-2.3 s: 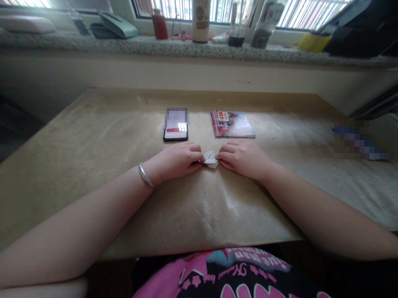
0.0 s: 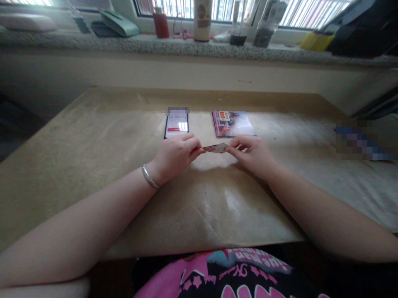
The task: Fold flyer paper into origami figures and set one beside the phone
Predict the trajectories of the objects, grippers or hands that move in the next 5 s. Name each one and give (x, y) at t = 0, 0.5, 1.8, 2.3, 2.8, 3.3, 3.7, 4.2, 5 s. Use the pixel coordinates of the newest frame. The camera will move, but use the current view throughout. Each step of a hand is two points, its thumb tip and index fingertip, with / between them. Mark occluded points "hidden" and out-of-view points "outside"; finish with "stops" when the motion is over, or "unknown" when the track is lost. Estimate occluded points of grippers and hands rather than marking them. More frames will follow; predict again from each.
folded flyer paper: (216, 148) (215, 148) (213, 160) (215, 162) (215, 161) (217, 160) (215, 160) (218, 160) (219, 154)
left hand: (203, 149)/(196, 151) (199, 149)/(194, 151) (204, 160)/(209, 162) (208, 163)/(210, 164) (208, 162)/(209, 161) (211, 160)/(212, 151) (213, 153)/(214, 144) (219, 156)/(219, 147) (216, 153)/(213, 151)
right hand: (226, 149)/(227, 152) (228, 149)/(229, 150) (222, 162)/(221, 166) (219, 158)/(211, 150) (217, 156)/(213, 144) (216, 157)/(218, 155) (218, 152)/(215, 153) (218, 152)/(218, 150) (221, 155)/(221, 150)

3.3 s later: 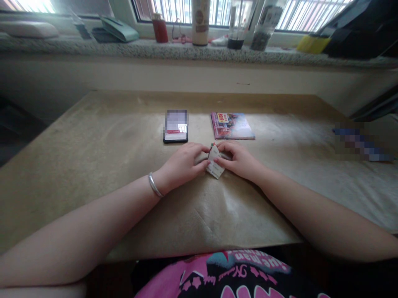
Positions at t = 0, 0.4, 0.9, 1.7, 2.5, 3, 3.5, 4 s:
left hand: (209, 162)/(210, 154) (212, 156)/(212, 147) (216, 159)/(217, 150) (214, 156)/(212, 154) (213, 159)/(213, 158) (209, 157)/(207, 159) (214, 156)/(214, 154) (216, 157)/(216, 156)

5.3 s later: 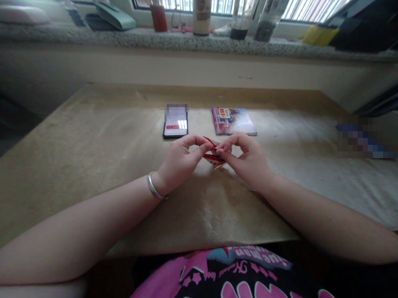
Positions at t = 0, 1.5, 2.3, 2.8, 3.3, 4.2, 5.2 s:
left hand: (214, 145)/(210, 149) (219, 162)/(213, 135) (221, 159)/(225, 155) (211, 150)/(212, 145) (207, 157)/(211, 151) (205, 162)/(211, 162) (203, 162)/(206, 156)
right hand: (218, 151)/(225, 155) (220, 143)/(220, 143) (223, 140)/(223, 150) (212, 153)/(215, 151) (215, 151)/(213, 150) (215, 159)/(210, 147) (219, 156)/(217, 151)

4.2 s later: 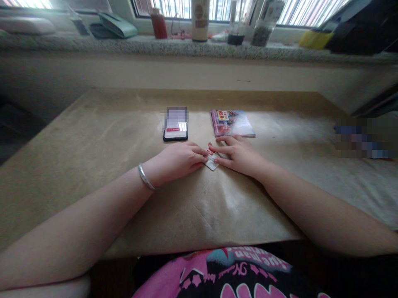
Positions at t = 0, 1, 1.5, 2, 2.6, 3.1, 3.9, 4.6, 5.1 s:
folded flyer paper: (211, 159) (210, 154) (210, 152) (208, 150) (210, 143) (211, 141) (211, 144) (211, 147) (209, 148)
left hand: (204, 163)/(210, 164) (202, 163)/(205, 157) (203, 157)/(206, 149) (206, 158)/(205, 137) (206, 149)/(204, 138) (209, 147)/(209, 140) (209, 148)/(205, 149) stops
right hand: (214, 160)/(209, 149) (218, 157)/(216, 152) (216, 157)/(214, 150) (215, 156)/(213, 151) (218, 150)/(220, 152) (216, 149)/(214, 150) (215, 149)/(221, 143) (210, 150)/(217, 147) (210, 149)/(216, 150)

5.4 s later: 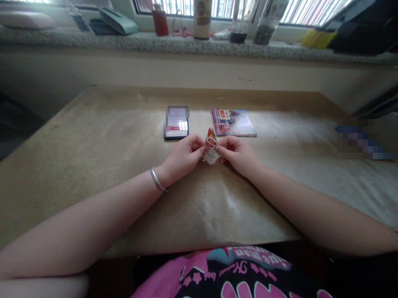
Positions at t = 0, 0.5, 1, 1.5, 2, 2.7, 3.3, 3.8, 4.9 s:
left hand: (211, 148)/(204, 150) (215, 147)/(208, 148) (209, 148)/(206, 141) (209, 159)/(208, 145) (208, 159)/(206, 150) (207, 157)/(209, 154) (206, 153)/(207, 153) (205, 156)/(209, 156) (205, 159)/(208, 158)
right hand: (212, 148)/(217, 150) (211, 150)/(213, 148) (212, 148)/(216, 142) (214, 155)/(212, 148) (215, 158)/(213, 147) (216, 157)/(216, 150) (215, 153)/(213, 155) (219, 154)/(209, 156) (223, 147)/(221, 153)

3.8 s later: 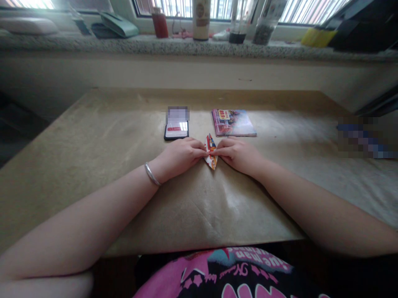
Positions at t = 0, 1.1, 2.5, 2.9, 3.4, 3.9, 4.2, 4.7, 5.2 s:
folded flyer paper: (211, 152) (213, 152) (212, 161) (211, 160) (212, 156) (213, 156) (213, 155) (215, 153) (213, 152)
left hand: (204, 156)/(209, 156) (204, 159)/(207, 158) (205, 161)/(207, 153) (206, 162)/(208, 153) (207, 156)/(209, 151) (205, 155)/(210, 158) (203, 158)/(209, 158) (209, 169)/(220, 161) (205, 156)/(210, 157)
right hand: (218, 154)/(209, 156) (222, 147)/(221, 153) (215, 167)/(210, 152) (215, 166)/(209, 153) (219, 158)/(220, 157) (225, 157)/(218, 158) (229, 157)/(216, 158) (228, 149)/(219, 148) (225, 148)/(217, 143)

